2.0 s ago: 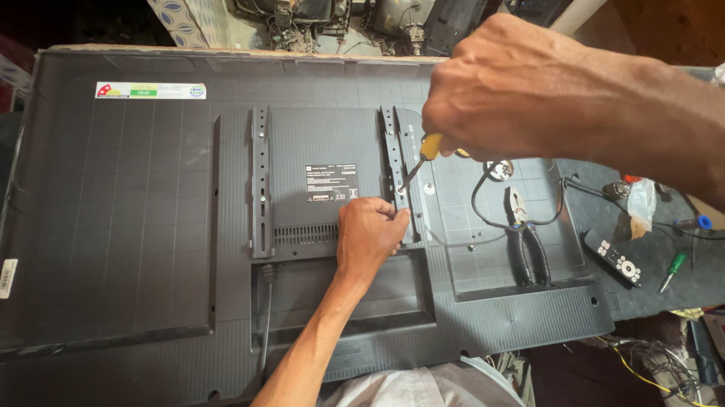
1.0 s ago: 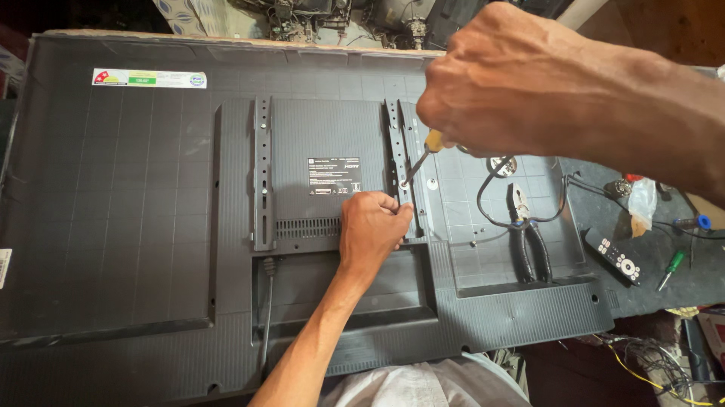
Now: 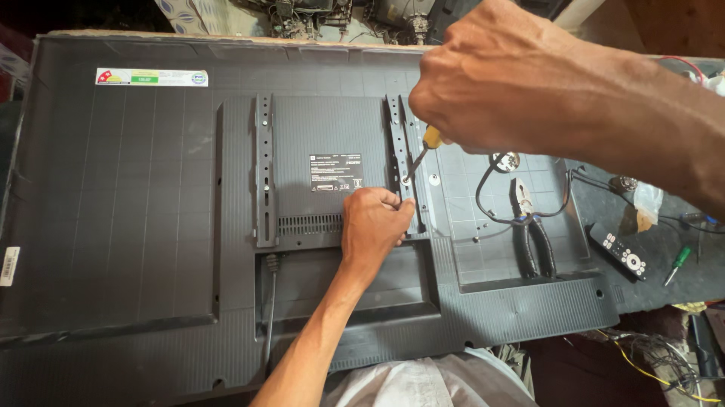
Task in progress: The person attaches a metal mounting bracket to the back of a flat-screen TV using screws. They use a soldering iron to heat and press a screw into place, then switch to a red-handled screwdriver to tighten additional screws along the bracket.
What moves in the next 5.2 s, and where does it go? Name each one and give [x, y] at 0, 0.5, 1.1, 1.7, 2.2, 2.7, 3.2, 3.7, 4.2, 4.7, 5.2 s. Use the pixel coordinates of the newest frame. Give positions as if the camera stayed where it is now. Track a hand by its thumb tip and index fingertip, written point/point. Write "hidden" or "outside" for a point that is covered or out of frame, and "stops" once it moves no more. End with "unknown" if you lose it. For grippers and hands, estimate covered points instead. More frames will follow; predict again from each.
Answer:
yellow-handled soldering iron: [434, 135] [419, 142] [427, 124] [440, 126] [441, 123] [442, 119] stops
left hand: [410, 198]/[405, 211] [421, 146]/[396, 87] [433, 136]/[434, 62] [442, 139]/[437, 71] [440, 135]/[426, 78] [434, 132]/[426, 82] [450, 135]/[422, 92] [448, 136]/[419, 99] [429, 133]/[414, 98] [438, 133]/[416, 98] [445, 131]/[414, 104]
right hand: [468, 112]/[498, 108] [424, 131]/[447, 118] [420, 135]/[437, 99] [445, 149]/[487, 106] [445, 109]/[446, 81] [444, 108]/[447, 88] [439, 108]/[445, 90] [439, 105]/[445, 87] [422, 101]/[447, 95] [434, 103]/[448, 97] [438, 109]/[443, 94]

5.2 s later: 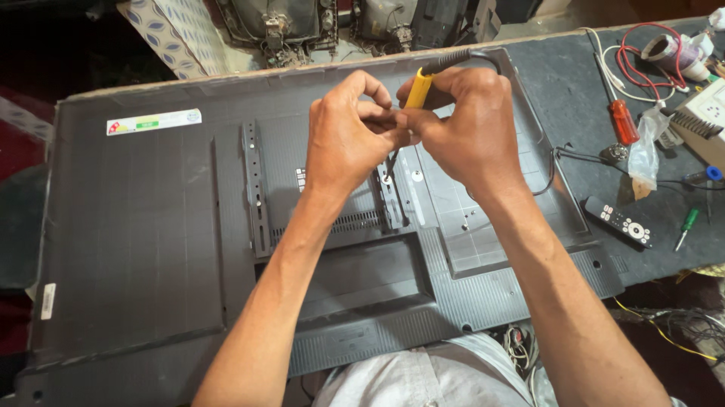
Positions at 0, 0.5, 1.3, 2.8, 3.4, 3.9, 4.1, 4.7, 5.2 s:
yellow-handled soldering iron: [408, 116] [405, 114] [405, 112] [403, 123] [397, 121] [395, 110] [394, 102] [388, 104] [395, 104]
left hand: [416, 128]/[384, 108] [416, 122]/[382, 113] [410, 118]/[384, 114] [399, 211]/[383, 219] [393, 208]/[385, 223] [390, 198]/[384, 210] [392, 193]/[383, 205] stops
right hand: [405, 109]/[408, 95] [400, 114]/[400, 90] [385, 103]/[393, 82] [386, 100]/[407, 89] [386, 101]/[401, 88] [385, 89]/[405, 69] [388, 82]/[400, 63] [374, 82]/[388, 63] [381, 86]/[407, 68]

